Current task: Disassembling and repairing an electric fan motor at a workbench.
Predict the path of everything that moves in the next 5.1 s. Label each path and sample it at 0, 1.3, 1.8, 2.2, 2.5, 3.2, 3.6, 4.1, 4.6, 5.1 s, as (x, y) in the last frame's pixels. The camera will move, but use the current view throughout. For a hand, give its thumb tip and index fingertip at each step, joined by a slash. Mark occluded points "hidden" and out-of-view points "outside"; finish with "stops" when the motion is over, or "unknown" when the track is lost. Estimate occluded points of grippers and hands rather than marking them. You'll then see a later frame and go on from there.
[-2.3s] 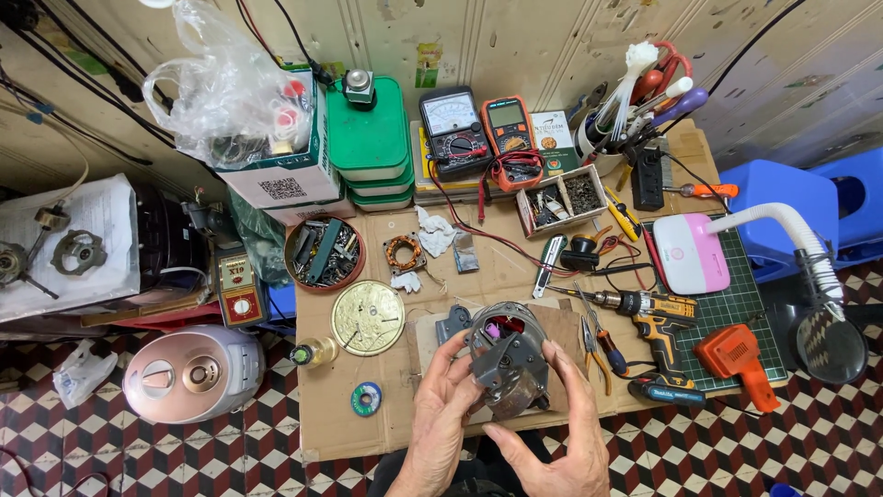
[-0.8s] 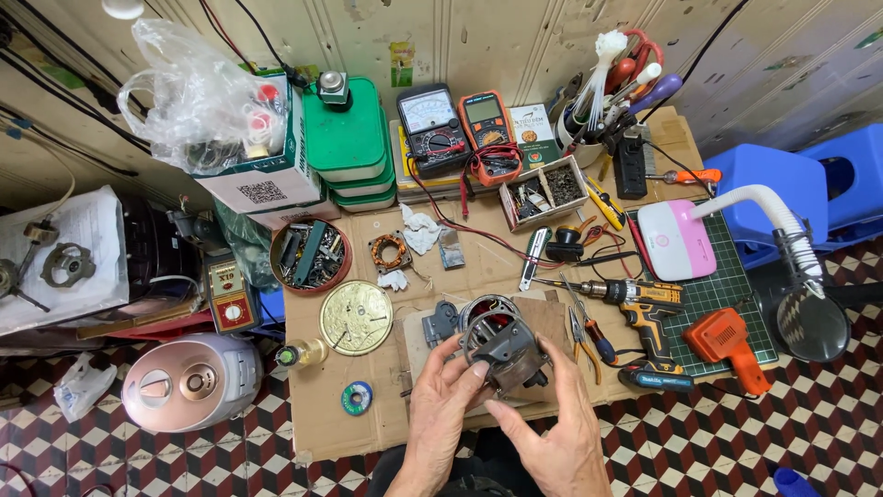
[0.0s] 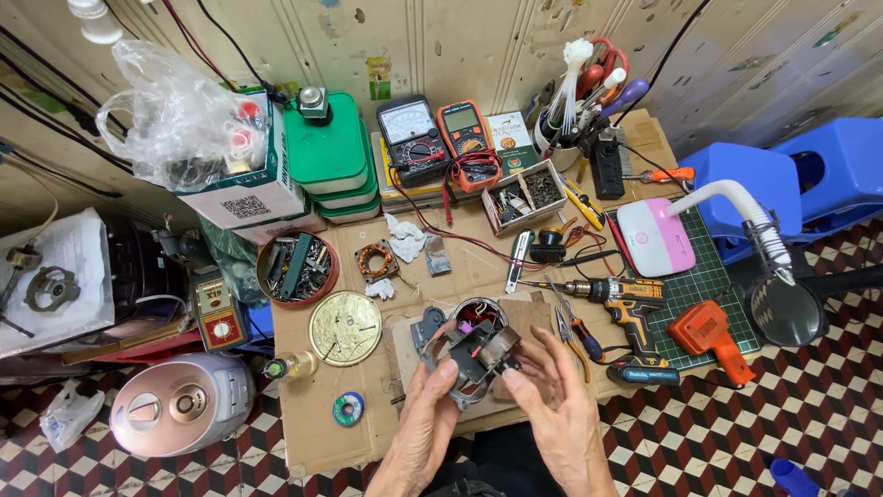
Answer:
grey metal fan motor housing: (473, 358) (480, 351) (487, 351) (489, 350) (496, 364) (507, 380) (506, 378) (495, 368) (489, 373) (488, 373)
left hand: (449, 362)/(452, 328) (448, 348)/(464, 348) (457, 347)/(467, 345) (461, 348)/(472, 345) (482, 376)/(466, 317) (506, 406)/(484, 320) (516, 414)/(479, 324) (513, 406)/(466, 325) (503, 416)/(459, 335) (506, 415)/(463, 326)
right hand: (513, 376)/(537, 332) (501, 370)/(519, 360) (503, 362)/(520, 357) (505, 362)/(520, 358) (535, 378)/(517, 396) (536, 403)/(515, 410) (539, 395)/(527, 393) (524, 387)/(547, 359) (543, 379)/(545, 358) (554, 367)/(554, 342)

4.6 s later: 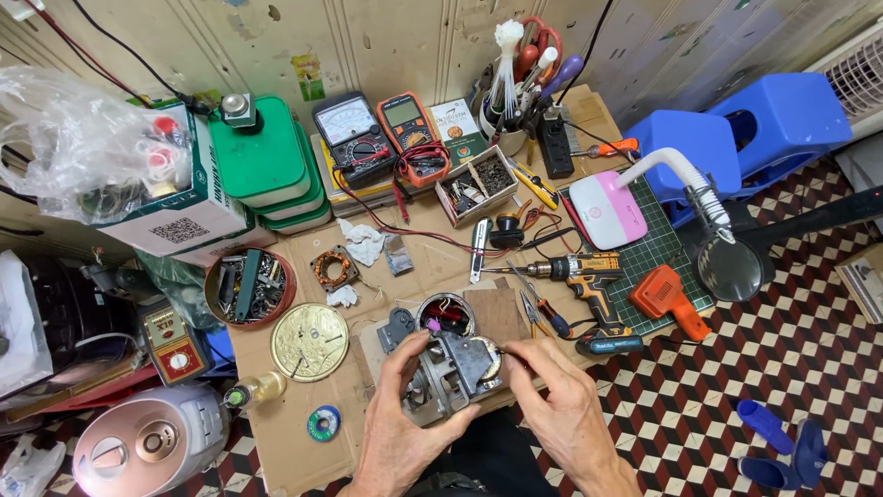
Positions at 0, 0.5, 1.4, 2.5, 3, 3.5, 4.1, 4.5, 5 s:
grey metal fan motor housing: (458, 370) (457, 370) (449, 365) (462, 318) (445, 318) stops
left hand: (473, 412)/(421, 337) (476, 411)/(424, 328) (459, 389)/(402, 323) (484, 327)/(445, 287) (485, 296)/(483, 296) (488, 286)/(489, 287) (484, 287)/(482, 285) stops
right hand: (508, 369)/(508, 348) (519, 356)/(517, 331) (532, 353)/(507, 357) (498, 286)/(491, 282) (487, 281)/(488, 275) (560, 285)/(555, 284) (488, 283)/(477, 283) (485, 280)/(481, 284) (481, 279)/(478, 286)

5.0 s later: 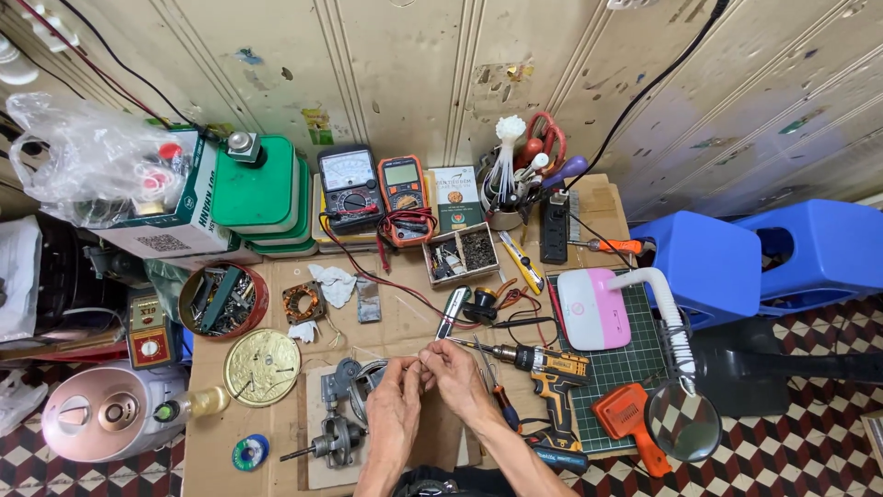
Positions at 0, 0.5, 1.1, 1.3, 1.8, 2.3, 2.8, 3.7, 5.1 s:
orange-handled wire cutters: (504, 293) (504, 293) (496, 303) (509, 296) (551, 274) (465, 372) (483, 401) (487, 389) (452, 387)
left hand: (414, 365)/(416, 365) (418, 369)/(419, 366) (417, 364)/(416, 363) (414, 361)/(414, 362) (423, 361)/(424, 357) (463, 381)/(467, 368) (480, 402)/(481, 398) (438, 384)/(433, 350) (428, 373)/(428, 362)
right hand: (424, 354)/(422, 359) (512, 286)/(510, 284) (513, 311)/(505, 309) (518, 307)/(510, 303) (543, 282)/(544, 279) (472, 393)/(470, 400) (474, 432)/(480, 464) (479, 403)/(473, 390) (451, 400)/(459, 371)

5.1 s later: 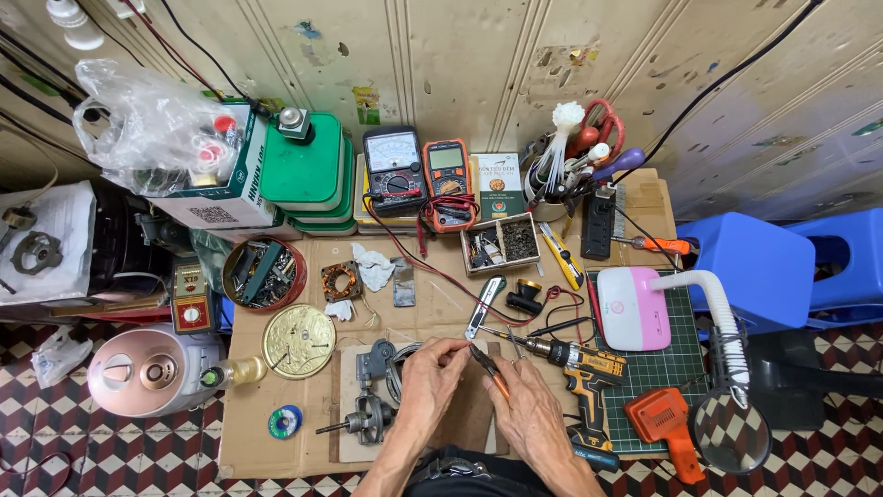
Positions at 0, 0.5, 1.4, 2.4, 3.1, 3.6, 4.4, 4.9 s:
orange-handled wire cutters: (490, 370) (489, 368) (504, 365) (504, 372) (525, 376) (517, 333) stops
yellow-handled wire stripper: hidden hidden hidden hidden hidden hidden (597, 193) (523, 343)
left hand: (466, 354)/(466, 343) (466, 354)/(465, 343) (462, 351)/(464, 346) (465, 351)/(467, 348) (452, 354)/(452, 349) (448, 353)/(449, 348) (451, 352)/(451, 347) (458, 345)/(458, 345)
right hand: (488, 383)/(496, 355) (487, 380)/(495, 353) (494, 371)/(502, 393) (495, 377)/(514, 400) (511, 408)/(520, 382) (570, 239)/(575, 231) (581, 207)/(584, 201) (524, 341)/(510, 339)

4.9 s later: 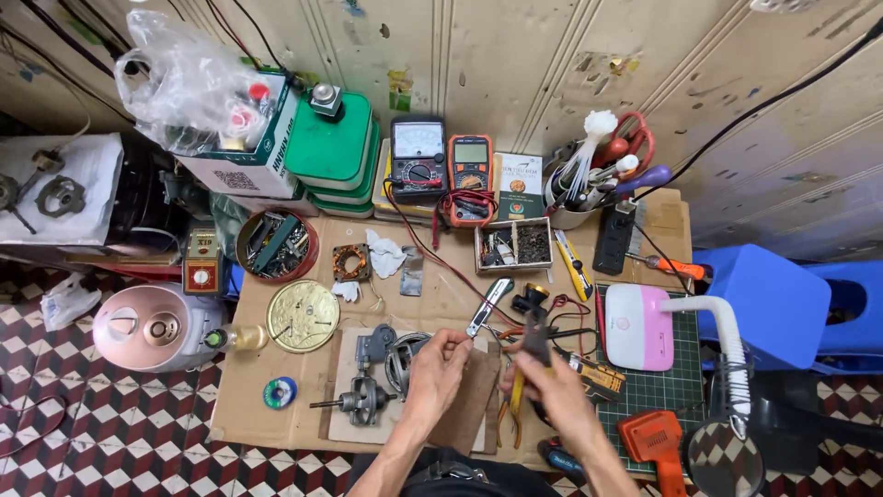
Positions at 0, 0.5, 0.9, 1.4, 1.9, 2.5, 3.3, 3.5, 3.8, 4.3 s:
yellow-handled wire stripper: (533, 351) (492, 368) (494, 370) (497, 370) (497, 369) (498, 372) (528, 355) (589, 318) (558, 341) (555, 344)
left hand: (467, 344)/(466, 344) (467, 347)/(468, 345) (468, 348)/(469, 346) (470, 349)/(470, 350) (469, 350)/(471, 349) (470, 352)/(469, 350) (463, 339)/(462, 340) (465, 340)/(470, 340) (466, 342)/(469, 336) (316, 385)/(336, 370)
right hand: (534, 349)/(519, 345) (485, 380)/(501, 356) (484, 382)/(503, 354) (487, 383)/(506, 360) (487, 381)/(507, 359) (490, 381)/(506, 366) (523, 340)/(512, 362) (569, 325)/(571, 351) (541, 345)/(558, 348) (502, 411)/(504, 421)

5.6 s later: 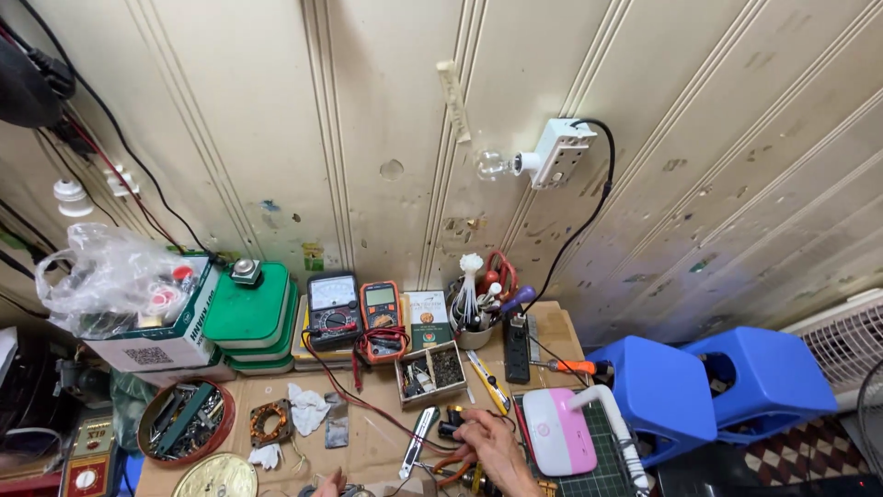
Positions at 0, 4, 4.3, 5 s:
right hand: (466, 428)/(462, 418) outside outside outside

